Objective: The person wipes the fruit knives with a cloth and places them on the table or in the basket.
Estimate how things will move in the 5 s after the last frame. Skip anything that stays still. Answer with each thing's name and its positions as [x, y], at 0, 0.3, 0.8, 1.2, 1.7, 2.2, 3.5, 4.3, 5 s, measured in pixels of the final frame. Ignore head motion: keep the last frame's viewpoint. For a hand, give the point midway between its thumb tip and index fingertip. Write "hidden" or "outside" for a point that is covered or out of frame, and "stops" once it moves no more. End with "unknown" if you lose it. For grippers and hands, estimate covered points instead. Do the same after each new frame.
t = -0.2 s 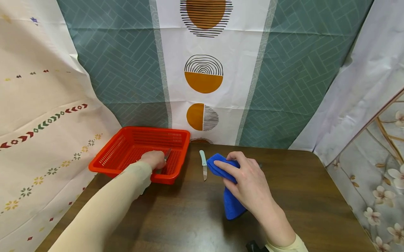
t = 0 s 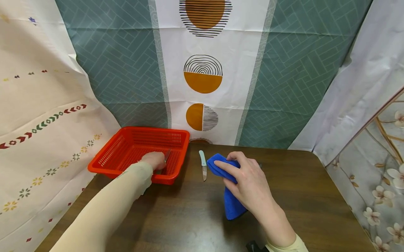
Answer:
blue cloth: [227, 183] [228, 183] [230, 182] [231, 181] [241, 180] [251, 181] [256, 184] stops
right hand: [218, 172] [219, 171] [220, 170] [221, 169] [229, 167] [241, 168] [247, 171] stops

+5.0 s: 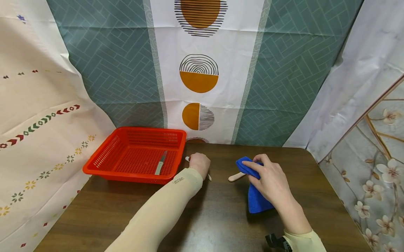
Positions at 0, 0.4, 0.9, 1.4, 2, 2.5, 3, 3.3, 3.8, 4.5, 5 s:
mint blue-handled fruit knife: [199, 168] [205, 169] [211, 170] [208, 173] [207, 176] [202, 172] [198, 167] stops
blue cloth: [253, 183] [252, 183] [252, 184] [251, 183] [248, 181] [243, 181] [237, 181] [234, 182] [224, 181] [217, 181] [219, 179]
left hand: [199, 169] [200, 170] [202, 176] [199, 179] [201, 179] [196, 178] [192, 173] stops
right hand: [245, 170] [244, 170] [244, 171] [243, 170] [240, 168] [234, 167] [228, 169] [223, 169] [215, 169] [206, 170] [210, 168]

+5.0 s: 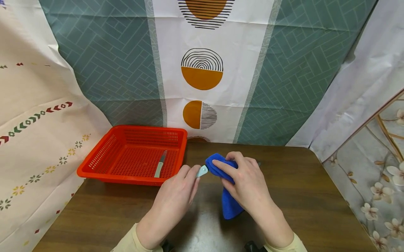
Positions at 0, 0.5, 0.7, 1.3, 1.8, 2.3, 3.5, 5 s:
blue cloth: [226, 183] [229, 182] [231, 180] [235, 178] [239, 177] [230, 180] [225, 184] [236, 177]
right hand: [216, 171] [220, 169] [221, 168] [226, 166] [231, 162] [221, 167] [214, 172] [228, 164]

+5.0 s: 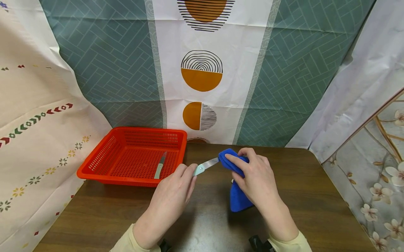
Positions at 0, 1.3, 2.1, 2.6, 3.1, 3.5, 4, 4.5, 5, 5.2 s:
blue cloth: [236, 178] [222, 185] [224, 185] [226, 183] [230, 180] [234, 179] [240, 176] stops
right hand: [227, 165] [211, 175] [212, 174] [217, 170] [222, 167] [226, 165] [233, 162] [234, 159] stops

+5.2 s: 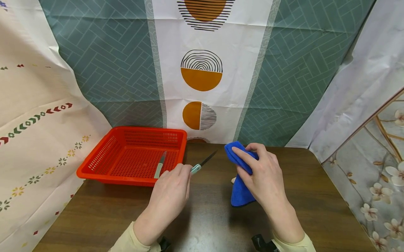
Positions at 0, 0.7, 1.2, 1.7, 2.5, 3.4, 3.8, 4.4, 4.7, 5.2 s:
blue cloth: [239, 173] [236, 174] [229, 177] [221, 183] [220, 185] [228, 179] [231, 176] [236, 174] [231, 176] [222, 182]
left hand: [187, 175] [189, 172] [193, 175] stops
right hand: [234, 159] [230, 160] [221, 166] [210, 174] [209, 175] [219, 168] [223, 165] [231, 160] [224, 163] [212, 174]

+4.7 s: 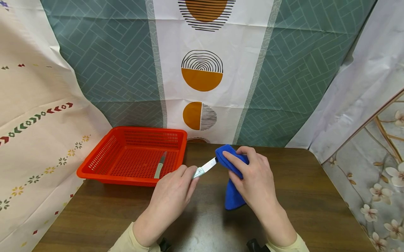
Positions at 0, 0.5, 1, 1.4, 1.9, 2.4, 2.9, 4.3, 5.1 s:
blue cloth: [232, 176] [223, 182] [219, 186] [220, 185] [222, 184] [225, 181] [229, 178] [220, 184] [220, 186]
right hand: [225, 163] [212, 174] [208, 178] [209, 177] [212, 174] [215, 171] [221, 166] [210, 176] [208, 177]

